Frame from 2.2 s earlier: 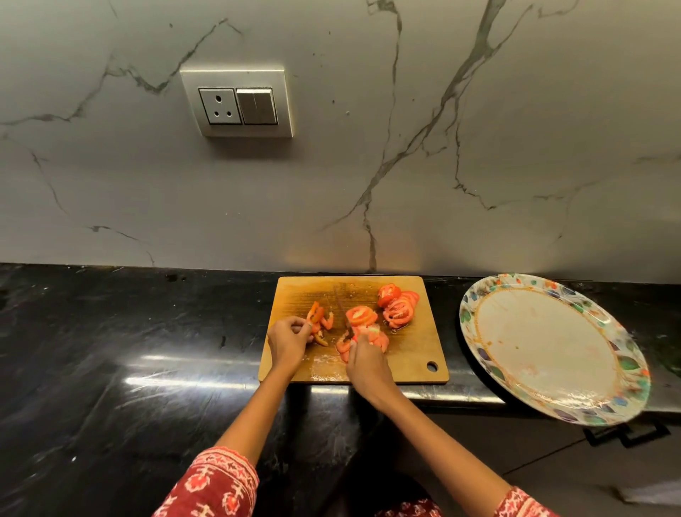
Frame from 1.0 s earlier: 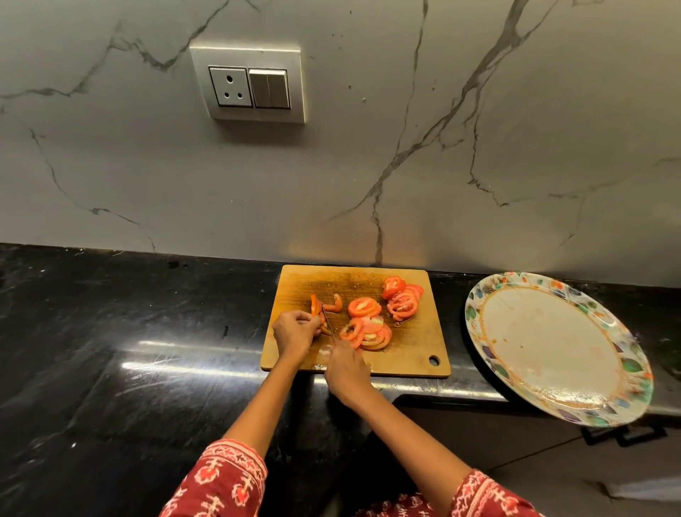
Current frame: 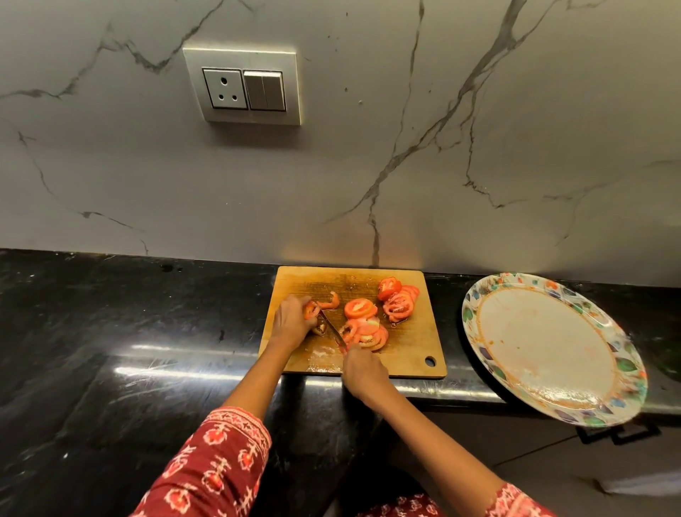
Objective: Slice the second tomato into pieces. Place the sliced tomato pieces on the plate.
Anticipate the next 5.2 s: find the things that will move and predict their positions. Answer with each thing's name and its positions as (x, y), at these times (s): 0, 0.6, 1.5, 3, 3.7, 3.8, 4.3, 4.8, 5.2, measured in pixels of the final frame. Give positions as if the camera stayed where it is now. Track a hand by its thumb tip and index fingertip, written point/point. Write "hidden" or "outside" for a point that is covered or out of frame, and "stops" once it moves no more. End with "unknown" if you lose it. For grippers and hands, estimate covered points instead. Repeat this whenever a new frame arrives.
red-handled knife: (334, 333) (333, 326) (337, 326) (445, 311) (486, 303) (484, 305) (454, 314) stops
cut tomato: (313, 312) (311, 310) (313, 311) (347, 309) (343, 309) (343, 308) (339, 308) (344, 310) (335, 307)
left hand: (316, 321)/(312, 309) (317, 319)/(312, 308) (313, 315)/(313, 314) (363, 333)/(341, 287) (339, 332)/(338, 308) (336, 333)/(335, 309) (327, 319)/(323, 297) (347, 296)/(342, 275) (328, 300)/(330, 297)
right hand: (351, 356)/(351, 352) (356, 353)/(355, 345) (356, 353)/(354, 343) (424, 328)/(421, 326) (456, 321)/(455, 310) (456, 318)/(449, 313) (399, 306)/(406, 299) (386, 290)/(388, 284) (356, 283)/(360, 281)

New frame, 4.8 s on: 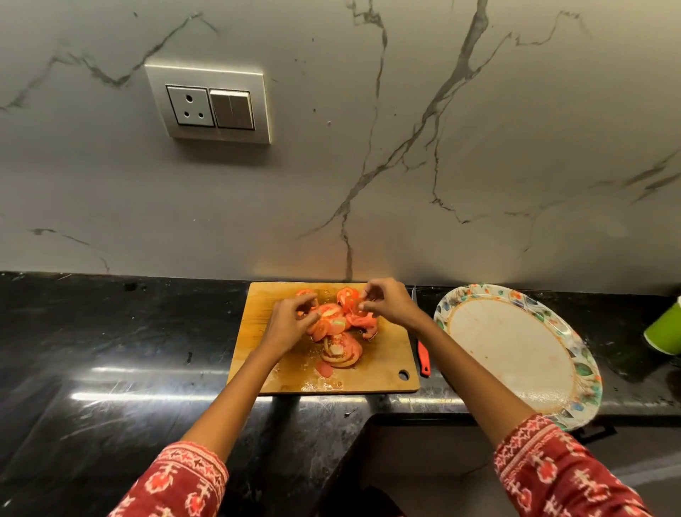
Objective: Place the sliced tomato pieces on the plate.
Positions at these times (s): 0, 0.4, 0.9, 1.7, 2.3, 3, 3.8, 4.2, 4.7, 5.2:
cut tomato: (317, 327) (308, 324) (287, 320) (313, 334) stops
tomato slice: hidden hidden (342, 295) (343, 295) (338, 276) (316, 308) (276, 319) (324, 308) (452, 328) (538, 336)
tomato slice: hidden hidden hidden hidden hidden hidden (310, 316) (362, 306) (502, 329) (592, 355)
left hand: (319, 313)/(315, 291) (300, 317)/(302, 314) (284, 313)/(286, 310) (313, 325)/(314, 322) (326, 318)/(318, 305) (304, 317)/(306, 312) (265, 317)/(266, 311) (314, 310)/(317, 304) (441, 323)/(446, 319) (530, 329)/(526, 323)
right hand: (359, 306)/(360, 300) (329, 299)/(333, 297) (349, 298)/(351, 295) (353, 294)/(352, 297) (347, 273)/(346, 276) (323, 299)/(327, 294) (313, 316)/(316, 308) (367, 306)/(371, 298) (510, 322)/(508, 322) (596, 349)/(599, 351)

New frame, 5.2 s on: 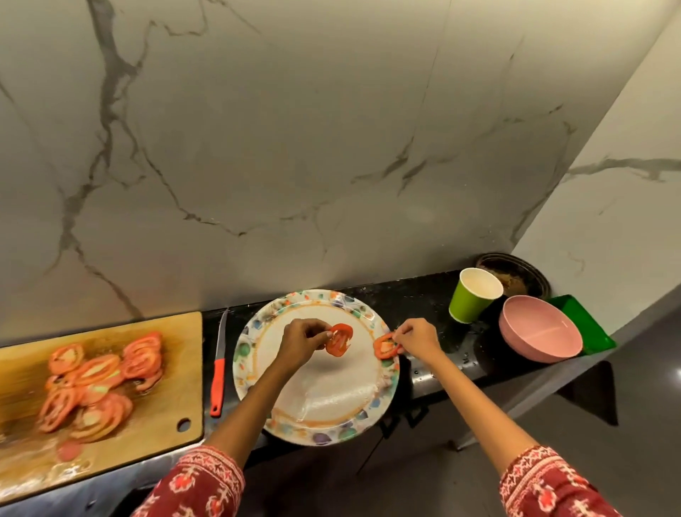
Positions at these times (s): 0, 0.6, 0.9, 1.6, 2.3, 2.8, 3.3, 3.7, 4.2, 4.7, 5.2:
tomato slice: (339, 339) (375, 337) (384, 344) stops
tomato slice: hidden hidden hidden hidden hidden hidden (110, 365) (93, 356) (73, 367) stops
left hand: (329, 334)/(328, 328) (361, 332)/(357, 314) (382, 358)/(372, 326) (367, 347)/(358, 320) (78, 385)/(76, 366) (65, 369)/(68, 348) (108, 361)/(112, 348) (88, 355)/(81, 350) (68, 367)/(62, 362) stops
right hand: (397, 337)/(396, 340) (381, 327)/(382, 324) (395, 333)/(396, 334) (404, 313)/(393, 312) (184, 340)/(180, 337) (160, 350)/(160, 346) (121, 353)/(124, 348) (148, 349)/(143, 342) (147, 354)/(142, 354) (145, 345)/(141, 342) (147, 358)/(157, 350)

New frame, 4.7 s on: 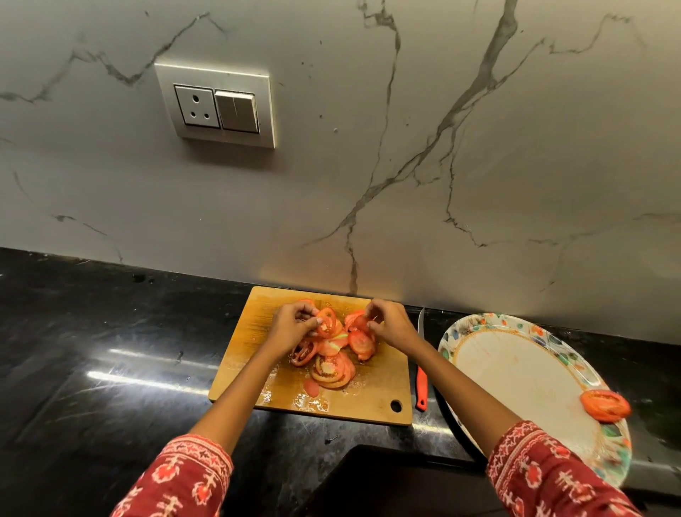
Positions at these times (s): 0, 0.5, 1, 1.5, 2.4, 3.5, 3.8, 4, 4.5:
tomato slice: (325, 322) (323, 321) (309, 314) (342, 317) (526, 377) (567, 387) (570, 390) (568, 389) (587, 382)
tomato slice: hidden (360, 324) (360, 327) (388, 309) (608, 396) (609, 400) (607, 404) (609, 402) (612, 407)
left hand: (321, 320)/(321, 315) (318, 319)/(319, 313) (309, 318)/(308, 315) (336, 315)/(336, 311) (516, 373)/(516, 368) (560, 379)/(555, 374) (563, 383)/(558, 378) (561, 382)/(556, 377) (582, 379)/(579, 374)
right hand: (368, 321)/(364, 317) (365, 332)/(371, 328) (361, 328)/(365, 322) (393, 308)/(395, 304) (613, 394)/(612, 388) (609, 422)/(596, 376) (601, 418)/(592, 377) (597, 417)/(590, 374) (606, 372)/(600, 371)

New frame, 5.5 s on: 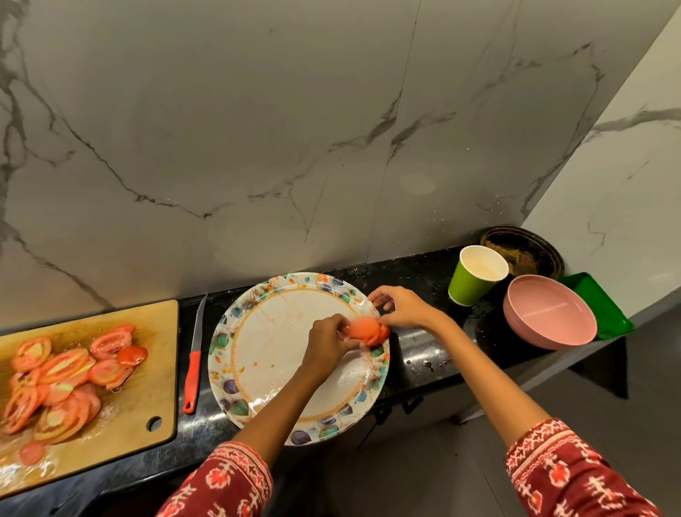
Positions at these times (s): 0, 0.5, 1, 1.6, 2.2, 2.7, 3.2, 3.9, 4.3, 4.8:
tomato slice: (112, 342) (112, 342) (112, 342) (112, 342) (113, 341) (20, 358) (7, 361) (20, 351) (91, 334) (282, 324)
tomato slice: hidden hidden hidden hidden hidden (62, 352) (120, 338) (116, 337) (141, 324) (363, 318)
left hand: (366, 341)/(351, 323) (378, 336)/(360, 310) (339, 337)/(327, 309) (66, 392)/(62, 376) outside (7, 373)/(10, 359) outside (6, 363)/(8, 353) (78, 346)/(80, 341) (271, 329)/(270, 325)
right hand: (379, 323)/(368, 302) (379, 340)/(372, 310) (360, 326)/(356, 292) (147, 354)/(145, 341) (125, 338)/(127, 331) (13, 347)/(22, 344) (116, 339)/(119, 323) (107, 340)/(120, 333) (149, 325)/(148, 317) (368, 315)/(363, 310)

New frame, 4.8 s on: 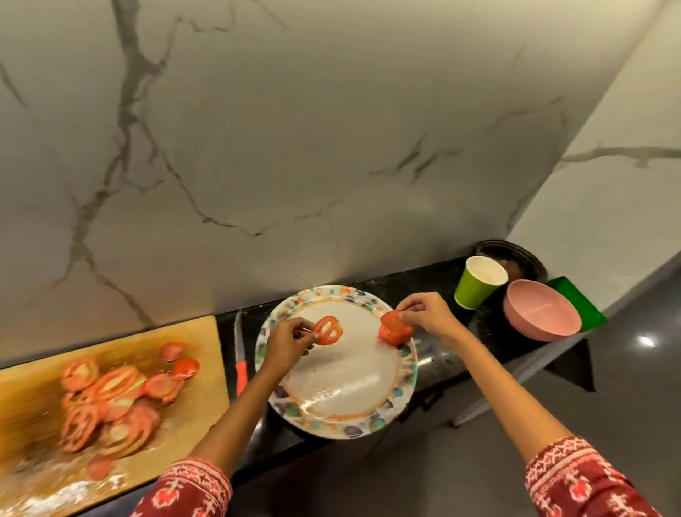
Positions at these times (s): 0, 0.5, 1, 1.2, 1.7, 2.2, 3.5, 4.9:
tomato slice: (327, 330) (362, 332) (383, 330) (389, 331) stops
tomato slice: (395, 322) (392, 332) (398, 332) (402, 332) stops
left hand: (315, 337)/(316, 332) (351, 335)/(349, 329) (371, 330)/(368, 325) (379, 327)/(371, 318) (396, 341)/(382, 320) (400, 347)/(387, 320) (399, 347)/(387, 317) (397, 349)/(384, 314)
right hand: (401, 319)/(398, 314) (394, 322)/(391, 320) (411, 321)/(405, 318) (414, 326)/(409, 321) (406, 344)/(397, 322) (405, 349)/(397, 315) (396, 344)/(392, 320) (402, 344)/(395, 309)

